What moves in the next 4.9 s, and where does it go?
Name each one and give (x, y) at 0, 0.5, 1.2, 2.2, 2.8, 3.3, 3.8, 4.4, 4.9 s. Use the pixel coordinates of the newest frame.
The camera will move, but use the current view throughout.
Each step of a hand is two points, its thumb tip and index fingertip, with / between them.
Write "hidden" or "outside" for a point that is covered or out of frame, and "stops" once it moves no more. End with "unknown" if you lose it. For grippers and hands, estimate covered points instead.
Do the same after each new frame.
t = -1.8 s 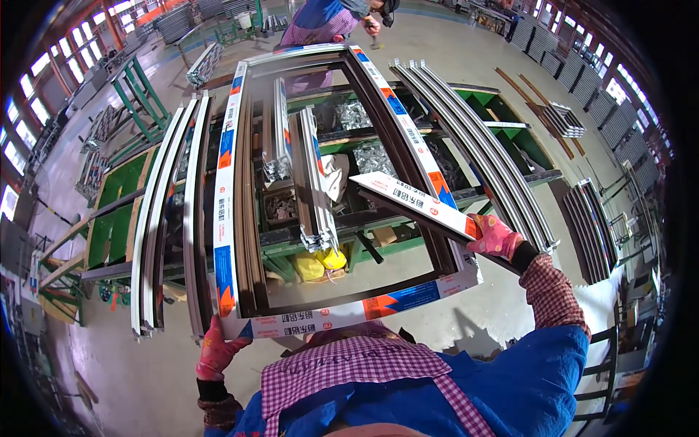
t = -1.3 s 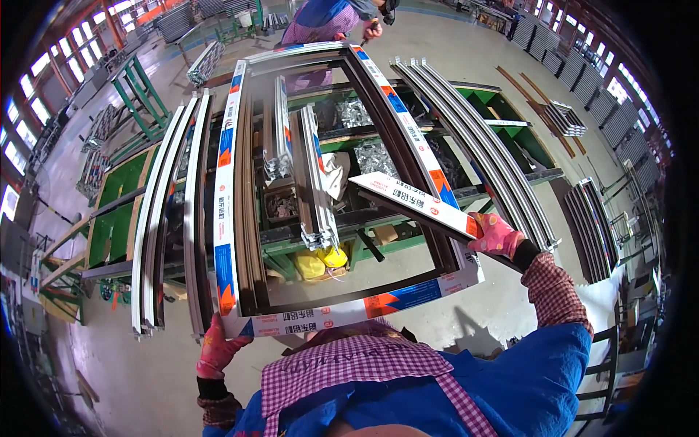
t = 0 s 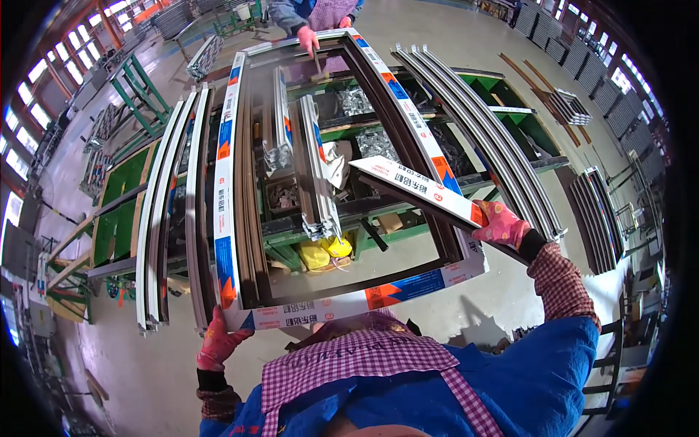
short mitred aluminium profile with printed film: (426, 194) (426, 189) (425, 196) (362, 300) (360, 318) (369, 320) (376, 321) (358, 323) (354, 315)
long mitred aluminium profile with printed film: (198, 191) (198, 191) (198, 191) (203, 228) (231, 229) (233, 238) (240, 246) stops
left hand: (250, 332)/(222, 302) (251, 331)/(225, 302) (196, 309)/(182, 296) (201, 295)/(203, 280) (225, 280)/(217, 255) (228, 286)/(212, 246) (235, 290)/(207, 247) (235, 288)/(211, 247) (232, 282)/(211, 246)
right hand: (476, 237)/(470, 211) (476, 234)/(474, 208) (469, 238)/(475, 216) (413, 304)/(393, 279) (415, 312)/(399, 283) (416, 301)/(406, 273) (420, 297)/(404, 271) (400, 298)/(385, 273) (401, 286)/(381, 262)

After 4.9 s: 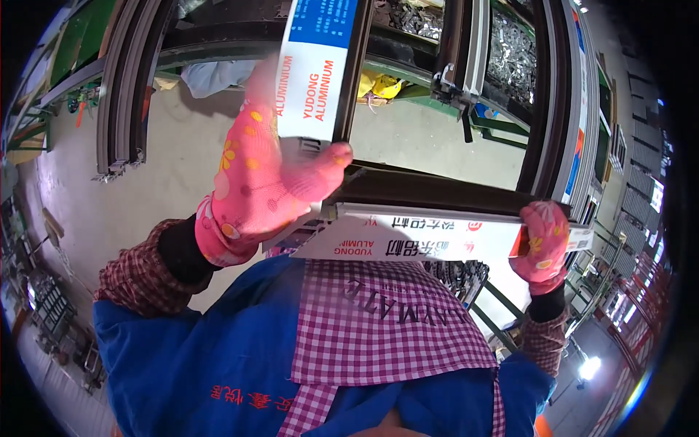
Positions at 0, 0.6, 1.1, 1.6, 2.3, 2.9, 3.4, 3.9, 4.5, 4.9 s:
short mitred aluminium profile with printed film: (448, 235) (434, 235) (436, 218) (435, 206) (517, 227) (484, 205) (507, 224) (508, 224) (508, 225) (510, 232)
long mitred aluminium profile with printed film: (320, 52) (321, 46) (338, 33) outside outside (564, 0) (608, 55) (609, 46) (603, 27) hidden
long mitred aluminium profile with printed film: (579, 125) (579, 125) (579, 125) (579, 125) (579, 125) (579, 125) (575, 128) (557, 115) (561, 113) (563, 105)
left hand: (336, 154)/(311, 62) (325, 141)/(310, 54) (301, 160)/(351, 129) (305, 130)/(301, 61) (487, 242)/(518, 213) (473, 213)/(487, 190) (490, 230)/(516, 221) (496, 231)/(516, 219) (507, 238)/(510, 213) (508, 247)/(518, 212)
right hand: (511, 242)/(521, 215) (504, 245)/(511, 220) (497, 245)/(507, 219) (475, 228)/(487, 214) (567, 404)/(568, 398) (605, 335)/(601, 309) (565, 202)/(566, 201) (553, 184)/(560, 177) (541, 186)/(547, 183) (542, 185)/(551, 184)

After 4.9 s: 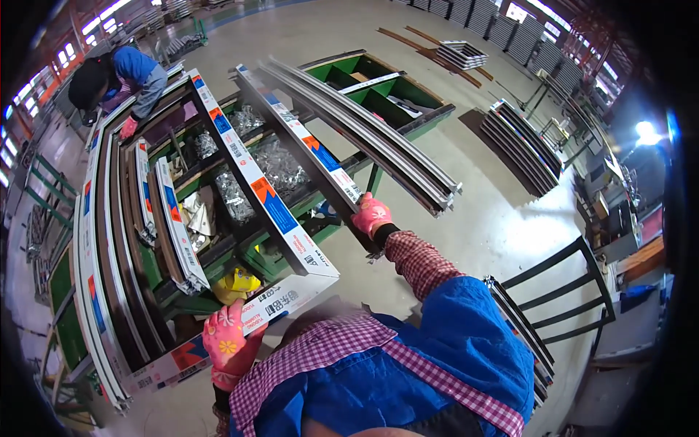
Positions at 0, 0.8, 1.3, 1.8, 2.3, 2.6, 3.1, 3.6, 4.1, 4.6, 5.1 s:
short mitred aluminium profile with printed film: (249, 319) (241, 321) (243, 318) (242, 322) (229, 330) (230, 332) (227, 330) (237, 328) (242, 325) (245, 336) (253, 342)
long mitred aluminium profile with printed film: (87, 240) (90, 239) (88, 235) (84, 241) (82, 273) (80, 269) (80, 262) (84, 258) (115, 237) (127, 241) (130, 258)
long mitred aluminium profile with printed film: (306, 151) (304, 145) (302, 140) (304, 133) (300, 137) (301, 139) (301, 136) (302, 143) (311, 173) (285, 206) (286, 211)
left hand: (268, 326)/(239, 303) (247, 334)/(223, 320) (246, 338)/(224, 322) (253, 334)/(231, 318) (253, 333)/(231, 316) (252, 334)/(231, 318) (248, 331)/(229, 318) (252, 338)/(228, 321) (227, 342)/(214, 322) (230, 348)/(215, 324) (235, 354)/(220, 328)
right hand: (355, 216)/(367, 201) (359, 214)/(365, 204) (360, 213)/(365, 204) (359, 216)/(369, 205) (360, 214)/(369, 200) (359, 215)/(369, 200) (357, 215)/(367, 200) (360, 226)/(370, 205) (336, 220)/(338, 206) (289, 240)/(301, 211) (286, 248)/(291, 218)

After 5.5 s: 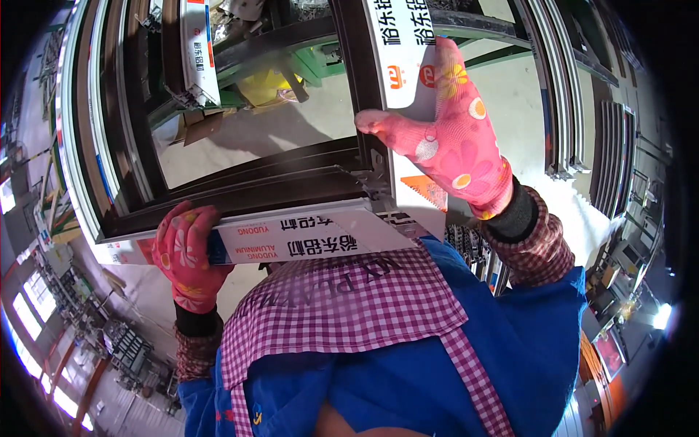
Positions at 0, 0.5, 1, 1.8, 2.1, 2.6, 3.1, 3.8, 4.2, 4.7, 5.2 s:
short mitred aluminium profile with printed film: (257, 238) (257, 236) (244, 207) (217, 193) (209, 220) (210, 224) (216, 219) (248, 175) (243, 153) (282, 110) (278, 151)
long mitred aluminium profile with printed film: (74, 115) (77, 106) (70, 100) (71, 79) (74, 84) (77, 94) (70, 99) (55, 137) (65, 131) (80, 91) (87, 99)
long mitred aluminium profile with printed film: (399, 42) (388, 45) (370, 37) (370, 21) (362, 49) (371, 64) (326, 57) outside outside outside (99, 4)
left hand: (228, 242)/(214, 211) (232, 241)/(216, 210) (225, 228)/(210, 204) (209, 219)/(197, 204) (206, 225)/(198, 209) (210, 229)/(199, 210) (210, 229)/(204, 208) (243, 223)/(219, 189) (83, 231)/(80, 221) (100, 220)/(90, 208) (102, 242)/(103, 228)
right hand: (368, 123)/(403, 62) (376, 117)/(397, 60) (386, 113)/(409, 69) (431, 222)/(423, 207) (424, 229)/(402, 221) (434, 237)/(405, 231) (469, 167)/(438, 135) (416, 86)/(376, 42) (419, 86)/(425, 30) (460, 63)/(462, 30) (211, 43)/(221, 28)

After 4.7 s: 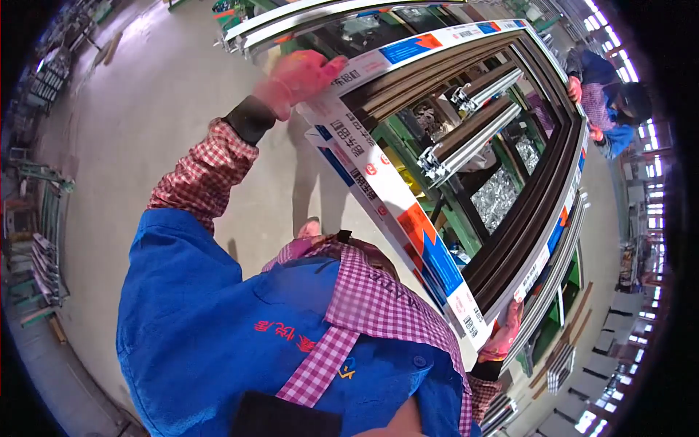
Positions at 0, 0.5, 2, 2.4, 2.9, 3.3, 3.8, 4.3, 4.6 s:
short mitred aluminium profile with printed film: (410, 219) (394, 234) (420, 235) (420, 235) hidden hidden hidden hidden hidden
long mitred aluminium profile with printed film: (557, 224) (552, 177) (537, 160) stops
short mitred aluminium profile with printed film: (478, 142) (478, 142) (478, 200) (462, 198) (412, 221) (403, 230) (399, 228) (393, 232) (391, 232)
long mitred aluminium profile with printed film: (328, 17) (328, 17) (328, 17) (342, 16) (347, 18) (385, 32) (395, 35) (388, 36) (388, 37)
left hand: (334, 78)/(343, 62) (312, 79)/(319, 78) (423, 109)/(483, 100) (282, 46)/(275, 27) (295, 54)/(297, 50) (362, 67)/(367, 61) (369, 70)/(394, 48) (362, 66)/(381, 36) (363, 63)/(379, 37)
right hand: (517, 304)/(520, 295) (488, 192)/(485, 184) (545, 201)/(567, 164) (496, 272)/(518, 233) (450, 281)/(469, 248) (446, 291)/(468, 257) (450, 288)/(472, 255) (457, 286)/(476, 253) (456, 287)/(476, 252)

